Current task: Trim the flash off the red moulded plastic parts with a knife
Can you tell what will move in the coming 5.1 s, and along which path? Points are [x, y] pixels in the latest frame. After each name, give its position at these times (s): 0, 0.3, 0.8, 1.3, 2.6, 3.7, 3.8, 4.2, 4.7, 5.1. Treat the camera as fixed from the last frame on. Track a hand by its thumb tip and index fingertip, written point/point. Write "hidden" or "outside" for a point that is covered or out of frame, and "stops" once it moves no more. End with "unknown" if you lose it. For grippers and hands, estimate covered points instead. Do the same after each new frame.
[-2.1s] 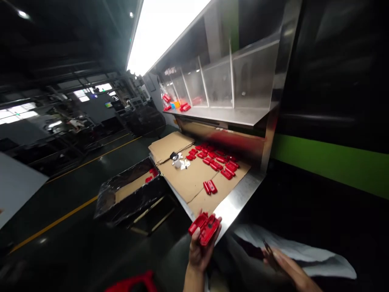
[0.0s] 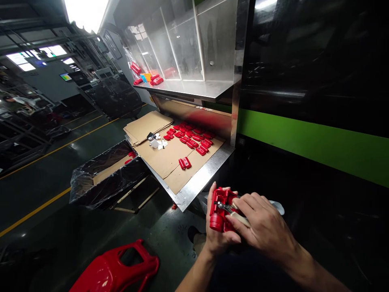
red moulded plastic part: [222, 209] [225, 210] [224, 221] [224, 224] [225, 226] [228, 228] [223, 239] [204, 211] [213, 216] [221, 226]
cream-handled flush cutters: [234, 213] [234, 213] [258, 236] [243, 235] [238, 234] [265, 210] [312, 200] [280, 190] [245, 207] [236, 215]
left hand: [236, 244]/[212, 183] [223, 233]/[218, 185] [191, 229]/[221, 189] [195, 216]/[240, 198] [200, 212]/[244, 210] [235, 240]/[220, 200] [225, 244]/[216, 201] [181, 209]/[199, 188] [207, 227]/[195, 193] [235, 249]/[198, 198]
right hand: [230, 216]/[233, 208] [230, 214]/[235, 209] [254, 239]/[253, 209] [243, 243]/[235, 207] [234, 240]/[236, 220] [256, 207]/[260, 209] [282, 191]/[292, 193] [273, 189]/[272, 193] [245, 215]/[239, 202] [235, 218]/[233, 209]

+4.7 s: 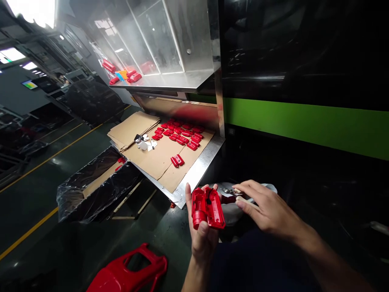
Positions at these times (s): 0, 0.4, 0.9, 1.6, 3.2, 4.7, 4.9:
red moulded plastic part: [207, 208] [215, 217] [217, 225] [221, 233] [190, 219] [164, 143] [163, 140]
cream-handled flush cutters: [238, 194] [231, 203] [228, 208] [226, 214] [296, 172] hidden hidden
left hand: [200, 220]/[187, 189] [230, 236]/[190, 194] [239, 253]/[188, 203] [254, 261]/[199, 212] [157, 225]/[187, 193] [165, 144]/[161, 138] [169, 150]/[167, 143]
right hand: [239, 201]/[232, 190] [229, 206]/[227, 198] [227, 212]/[224, 203] [225, 217]/[227, 222] [284, 173]/[289, 167] unknown

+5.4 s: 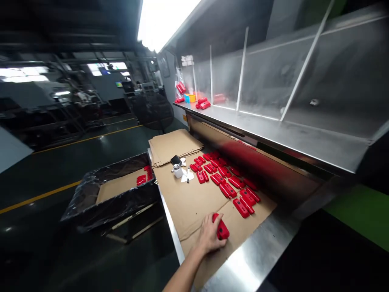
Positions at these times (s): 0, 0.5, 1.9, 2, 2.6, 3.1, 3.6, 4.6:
red moulded plastic part: [221, 228] outside hidden hidden hidden hidden hidden hidden
left hand: [228, 244]/[223, 215] outside unknown

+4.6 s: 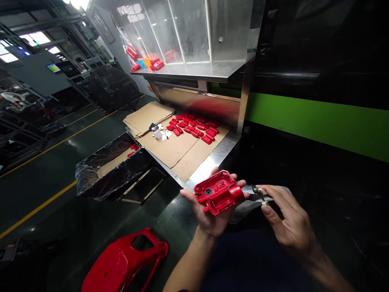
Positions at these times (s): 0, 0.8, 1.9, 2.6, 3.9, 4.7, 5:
red moulded plastic part: [219, 193] [230, 202] [233, 204] [234, 195] [248, 199] [228, 194] [227, 189]
cream-handled flush cutters: [263, 196] [236, 193] [236, 194] [254, 188] [281, 197] [296, 181] [301, 177]
left hand: [182, 190]/[217, 168] [202, 185]/[242, 183] [206, 186]/[247, 188] [210, 191]/[231, 169] [250, 224]/[231, 175] [192, 189]/[225, 168] [205, 203]/[212, 165]
right hand: [265, 207]/[261, 188] [236, 195]/[231, 178] [237, 194]/[234, 181] [238, 206]/[241, 178] [269, 188]/[273, 191] unknown

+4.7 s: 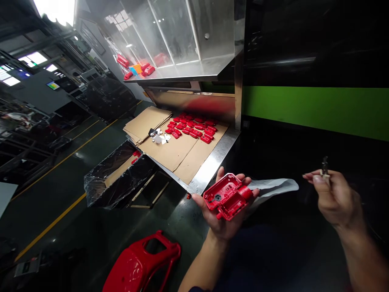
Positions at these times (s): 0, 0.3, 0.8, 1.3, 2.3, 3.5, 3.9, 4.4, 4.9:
red moulded plastic part: [227, 197] [224, 193] [233, 199] [230, 199] [230, 200] [239, 195] [251, 200] [265, 212] [225, 189]
cream-handled flush cutters: [298, 177] [302, 171] [241, 187] [239, 187] [239, 192] [246, 188] [271, 175] [264, 197] [332, 170]
left hand: [191, 195]/[222, 170] [201, 211]/[209, 168] [251, 234]/[201, 175] [256, 237]/[204, 178] [263, 235]/[203, 183] [267, 217]/[219, 178] [256, 237]/[223, 172] [297, 260]/[242, 177] [193, 188]/[219, 165]

